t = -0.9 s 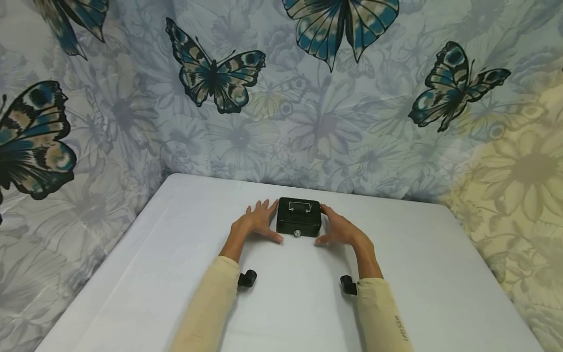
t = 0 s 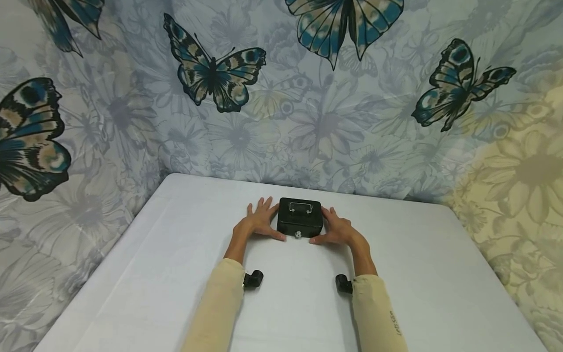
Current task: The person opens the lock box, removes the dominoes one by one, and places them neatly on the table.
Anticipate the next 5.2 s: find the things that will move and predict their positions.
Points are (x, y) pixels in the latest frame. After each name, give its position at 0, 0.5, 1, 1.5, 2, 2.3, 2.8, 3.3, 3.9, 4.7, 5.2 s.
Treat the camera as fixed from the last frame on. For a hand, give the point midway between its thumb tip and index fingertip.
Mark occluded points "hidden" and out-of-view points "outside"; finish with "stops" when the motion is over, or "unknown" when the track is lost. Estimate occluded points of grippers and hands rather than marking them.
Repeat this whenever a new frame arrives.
right hand: (323, 224) (322, 226) (323, 226) (326, 226) (327, 226) (327, 225) (327, 226) (339, 219) (362, 230) stops

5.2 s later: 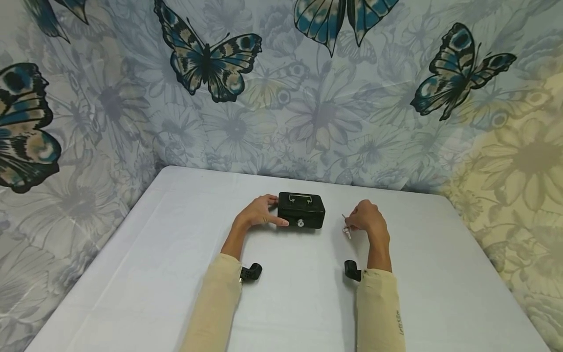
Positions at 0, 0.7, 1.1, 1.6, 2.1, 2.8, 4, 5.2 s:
small silver keys on a ring: (347, 227) (342, 218) (334, 220) (319, 227) (309, 228) (306, 227) hidden (300, 230)
right hand: (358, 223) (352, 220) (343, 222) (330, 227) (320, 229) (315, 228) (312, 221) (309, 228)

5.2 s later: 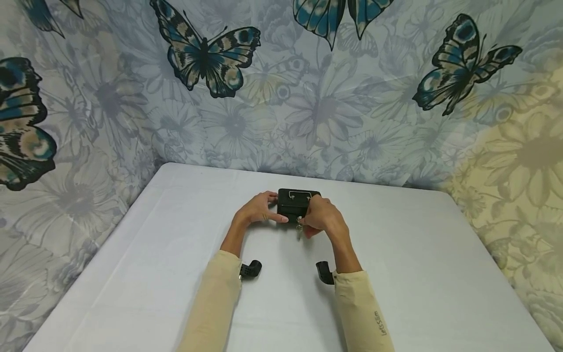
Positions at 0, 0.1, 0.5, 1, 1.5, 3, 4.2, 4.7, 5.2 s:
left hand: (290, 207) (291, 206) (291, 207) (290, 207) (289, 207) (288, 212) (274, 201) (270, 200) unknown
right hand: (310, 226) (310, 226) (309, 228) (309, 229) (308, 232) (324, 231) (350, 203) (346, 198) (329, 204)

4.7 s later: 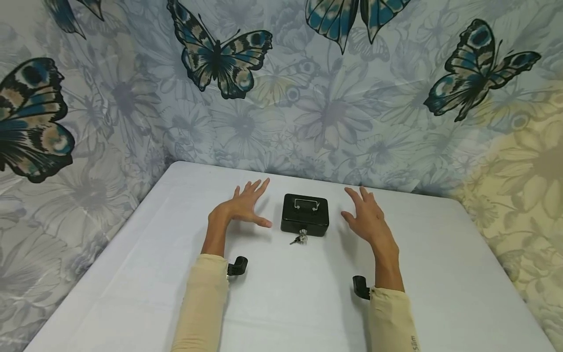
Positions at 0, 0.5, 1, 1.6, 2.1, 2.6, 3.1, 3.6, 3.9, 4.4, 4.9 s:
right hand: (353, 202) (336, 207) (329, 214) (327, 214) (329, 211) (330, 201) (334, 189) (335, 183) (335, 180) stops

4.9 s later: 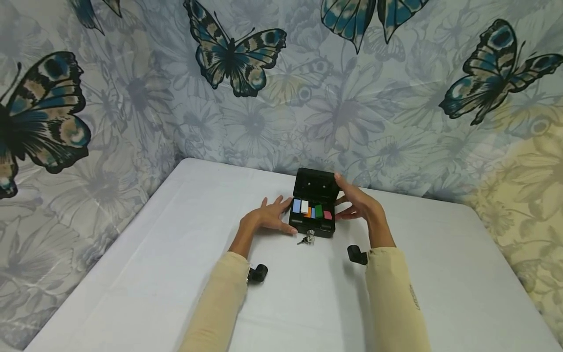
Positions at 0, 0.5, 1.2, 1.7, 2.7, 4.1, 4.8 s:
right hand: (347, 180) (353, 187) (352, 192) (349, 189) (321, 192) (314, 202) (312, 205)

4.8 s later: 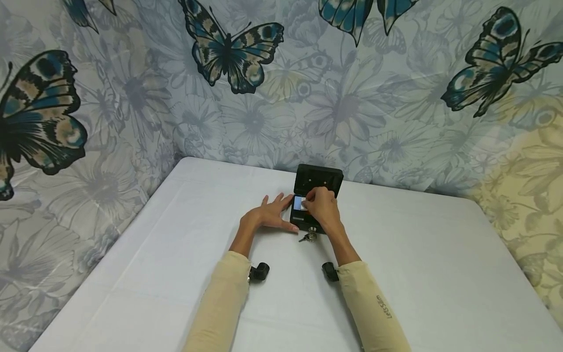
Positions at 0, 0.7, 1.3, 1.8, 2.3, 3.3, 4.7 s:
white domino: (304, 203) (307, 197) (317, 194) (322, 194) (330, 195) (337, 197) (353, 198)
right hand: (313, 202) (316, 194) (327, 191) (332, 190) (341, 191) (346, 192) (365, 194)

